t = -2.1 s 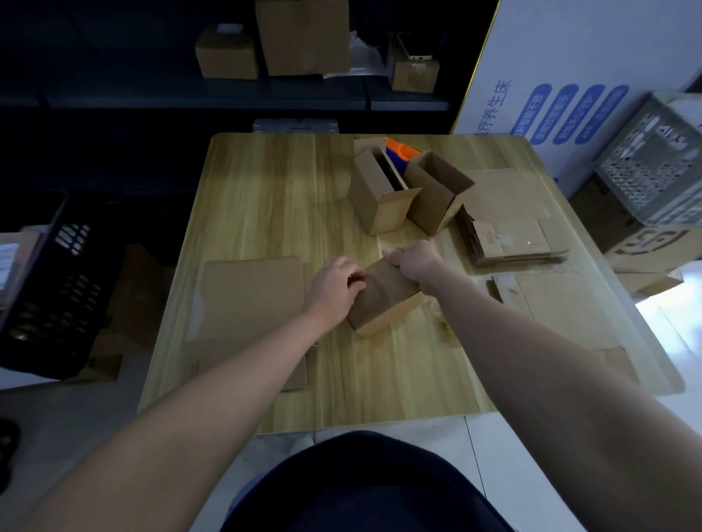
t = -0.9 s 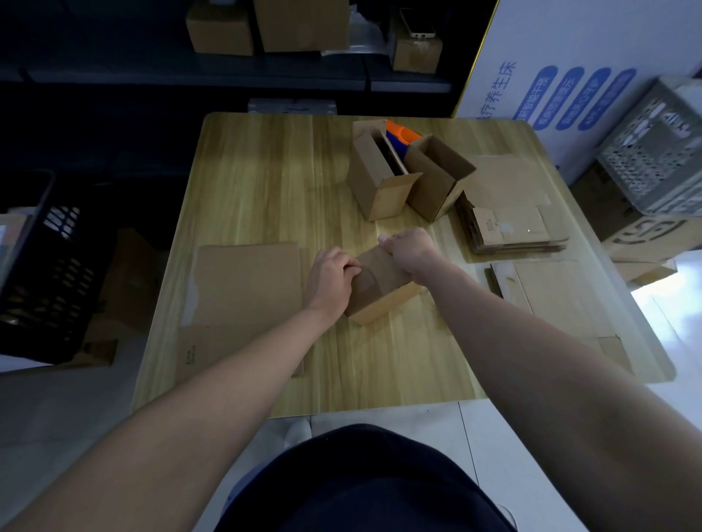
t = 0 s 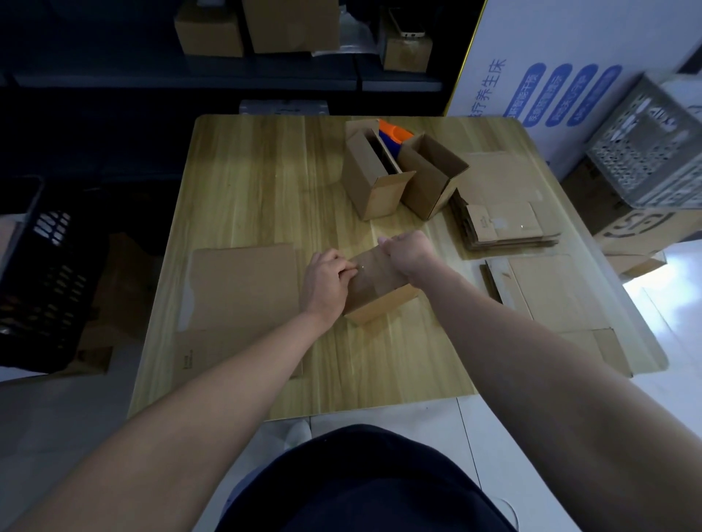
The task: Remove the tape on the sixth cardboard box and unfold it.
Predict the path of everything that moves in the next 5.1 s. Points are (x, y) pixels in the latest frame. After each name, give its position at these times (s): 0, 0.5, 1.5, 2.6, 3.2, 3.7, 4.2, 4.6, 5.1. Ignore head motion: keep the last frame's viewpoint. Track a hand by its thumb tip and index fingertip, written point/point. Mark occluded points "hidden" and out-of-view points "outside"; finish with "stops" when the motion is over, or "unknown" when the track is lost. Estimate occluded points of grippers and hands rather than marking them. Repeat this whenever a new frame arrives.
small brown cardboard box: (377, 284) (379, 285) (364, 276) (374, 273) (371, 277) (363, 270) (360, 253) (358, 265) (362, 277)
strip of clear packing tape: (361, 280) (364, 279) (339, 255) (358, 243) (355, 242) (358, 241) (325, 228) (324, 249) (339, 260)
left hand: (353, 267)/(354, 266) (348, 261)/(353, 263) (327, 244)/(328, 236) (349, 242)/(342, 222) (346, 236)/(339, 223) (359, 227)/(346, 237) (308, 223)/(305, 221) (311, 245)/(318, 239) (329, 259)/(333, 252)
right hand: (380, 237)/(385, 246) (381, 238)/(387, 246) (396, 236)/(401, 252) (361, 282)/(365, 219) (360, 283)/(363, 222) (367, 285)/(364, 221) (376, 280)/(385, 223) (379, 296)/(391, 232) (364, 295)/(371, 238)

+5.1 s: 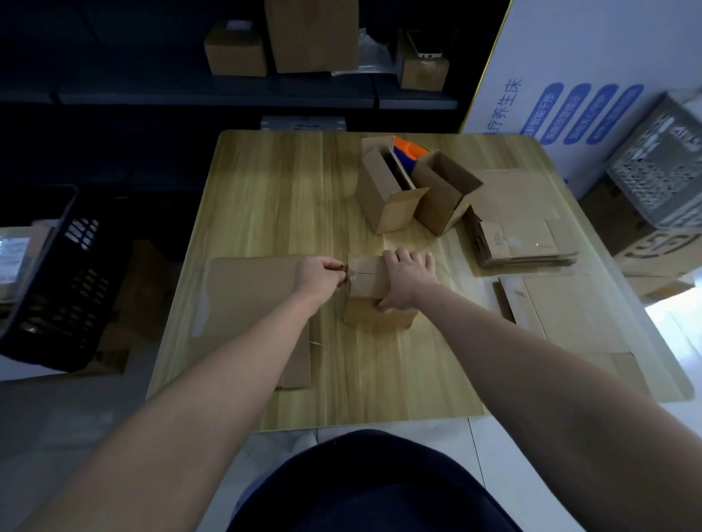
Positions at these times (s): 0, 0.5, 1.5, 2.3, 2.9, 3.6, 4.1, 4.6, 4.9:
small brown cardboard box: (373, 291) (400, 254) (524, 241) (406, 259) (357, 278) (355, 264) (346, 250) (368, 274) (371, 318)
strip of clear packing tape: (350, 273) (374, 237) (471, 317) hidden hidden hidden hidden hidden hidden
left hand: (341, 272)/(345, 266) (350, 239)/(358, 238) (465, 307)/(470, 310) (388, 215)/(374, 239) (343, 245)/(329, 262) (329, 243)/(332, 250) (321, 227)/(322, 233) (335, 267)/(332, 263) (342, 323)/(325, 310)
right hand: (374, 308)/(383, 253) (411, 280)/(423, 226) (527, 276)/(570, 229) (422, 291)/(421, 231) (376, 236)/(377, 251) (366, 232)/(378, 240) (379, 263)/(364, 254) (391, 265)/(412, 252) (388, 311)/(411, 300)

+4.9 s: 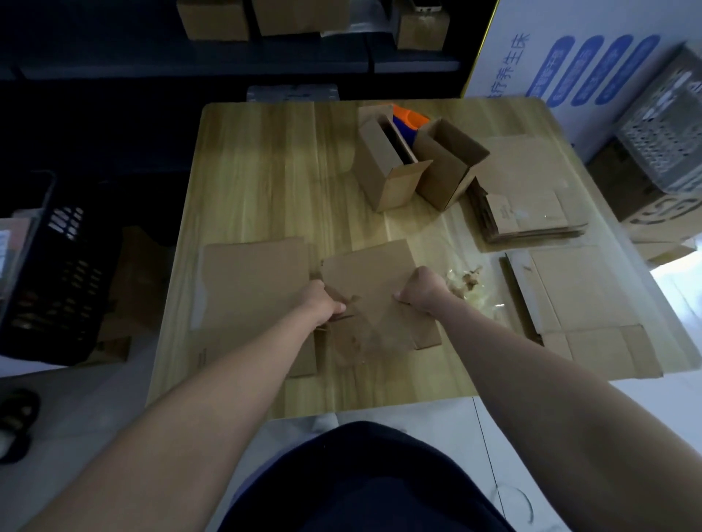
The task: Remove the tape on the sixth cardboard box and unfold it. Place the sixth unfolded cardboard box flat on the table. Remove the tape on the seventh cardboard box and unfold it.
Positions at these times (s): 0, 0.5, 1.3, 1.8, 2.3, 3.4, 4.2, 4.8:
small brown cardboard box: (375, 302) (359, 257) (355, 240) (359, 232) (359, 202) (379, 175) stops
small brown cardboard box: (387, 160) (387, 160) (387, 160) (387, 152) (404, 133) (384, 256) (393, 223) (403, 241)
strip of clear packing tape: hidden hidden hidden hidden hidden (378, 220) (379, 231) (387, 238)
left hand: (346, 308)/(327, 294) (344, 273)/(315, 254) (344, 271)/(335, 252) (342, 290)/(334, 246) (336, 249)/(335, 228) (392, 242)/(363, 196) (359, 208)/(372, 238) (378, 234)/(375, 227)
right hand: (393, 294)/(416, 281) (378, 261)/(396, 257) (391, 250)/(392, 247) (411, 180)/(405, 161) (442, 100)/(439, 100) (426, 212)/(426, 207) (429, 189)/(429, 192) (432, 204)/(434, 208)

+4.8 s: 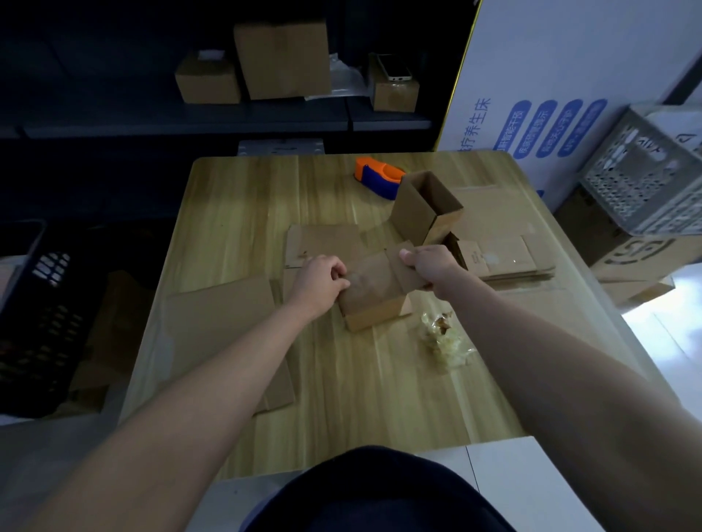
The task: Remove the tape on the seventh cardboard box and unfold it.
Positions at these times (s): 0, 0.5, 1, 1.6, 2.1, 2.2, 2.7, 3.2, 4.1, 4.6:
small brown cardboard box: (375, 286) (376, 287) (375, 290) (373, 291) (370, 282) (369, 280) (362, 258) (347, 255) (421, 223) (471, 211)
strip of clear packing tape: (358, 285) (361, 283) (361, 280) (348, 272) (346, 257) (348, 254) (334, 239) (318, 234) (329, 233) (443, 323)
left hand: (348, 281)/(346, 275) (349, 270)/(349, 275) (352, 275)/(361, 266) (346, 259)/(349, 257) (332, 245)/(337, 239) (342, 246)/(344, 240) (337, 235)/(328, 240) (309, 236)/(309, 225) (290, 247)/(299, 241) (431, 318)/(440, 321)
right hand: (399, 252)/(403, 256) (386, 284)/(393, 238) (383, 286)/(375, 244) (378, 309)/(380, 241) (379, 305)/(380, 238) (377, 305)/(384, 238) (383, 293)/(400, 224) (359, 277)/(383, 200) (430, 265)/(466, 213) (478, 246)/(526, 199)

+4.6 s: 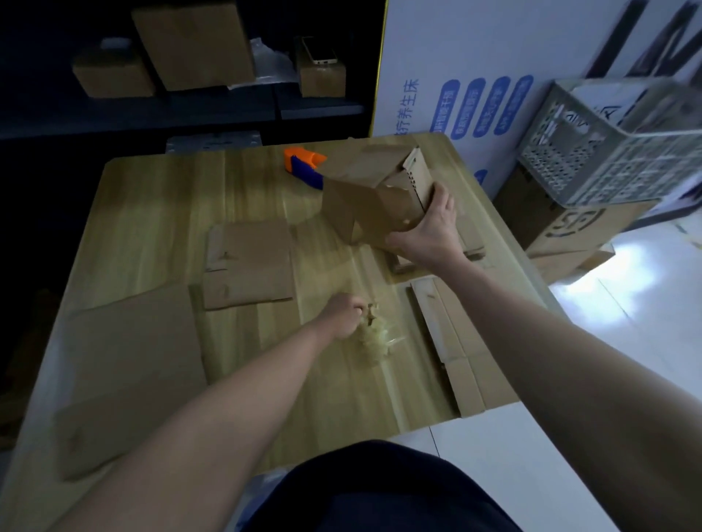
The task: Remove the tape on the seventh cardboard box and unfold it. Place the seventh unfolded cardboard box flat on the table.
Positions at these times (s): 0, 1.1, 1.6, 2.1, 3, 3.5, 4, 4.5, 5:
small brown cardboard box: (378, 197) (299, 230) (243, 273) (252, 267) (272, 260) (268, 279) (276, 311) (275, 368) (275, 369)
left hand: (356, 310)/(367, 312) (263, 241)/(258, 252) (218, 262)/(200, 265) (213, 271)/(209, 250) (212, 240)/(222, 239) (243, 255)/(222, 254) (232, 284)/(227, 288) (253, 370)/(216, 323) (249, 370)/(217, 321)
right hand: (384, 233)/(431, 181) (309, 266)/(339, 208) (245, 266)/(264, 247) (255, 239)/(268, 260) (285, 261)/(313, 246) (283, 284)/(270, 271) (289, 284)/(312, 284) (287, 358)/(328, 336) (292, 359)/(331, 327)

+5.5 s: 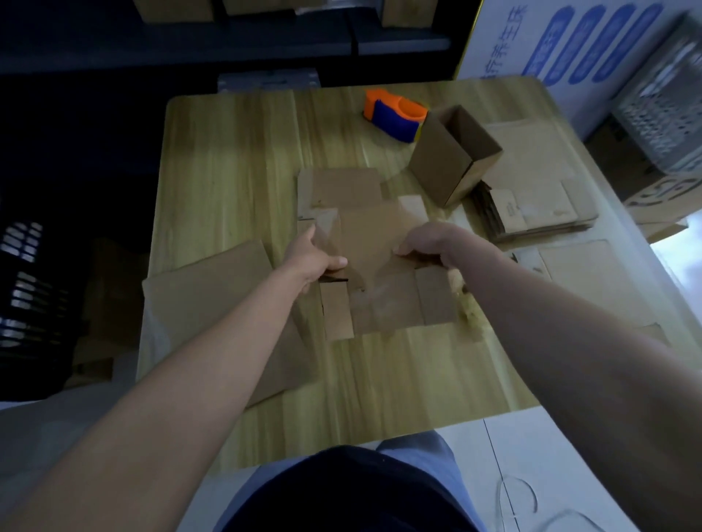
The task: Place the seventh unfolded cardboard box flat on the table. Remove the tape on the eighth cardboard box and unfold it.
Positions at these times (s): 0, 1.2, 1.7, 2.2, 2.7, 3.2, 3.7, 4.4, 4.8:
small brown cardboard box: (381, 267) (342, 214) (333, 205) stops
small brown cardboard box: (454, 155) (452, 152) (477, 138) (478, 200) (437, 191) (447, 256) (424, 301) (423, 311) (422, 311)
left hand: (347, 260)/(311, 226) (325, 208)/(330, 190) (449, 163)/(443, 127) (443, 201)/(443, 176) (405, 179)/(402, 212) (429, 296)/(410, 234) (410, 284)/(407, 264) (402, 290)/(398, 298) (404, 288)/(397, 295)
right hand: (394, 249)/(418, 239) (465, 174)/(464, 168) (522, 99)/(516, 116) (515, 175)/(515, 176) (472, 199)/(477, 204) (461, 269)/(472, 185) (432, 321)/(426, 253) (429, 333)/(424, 265) (428, 333)/(424, 264)

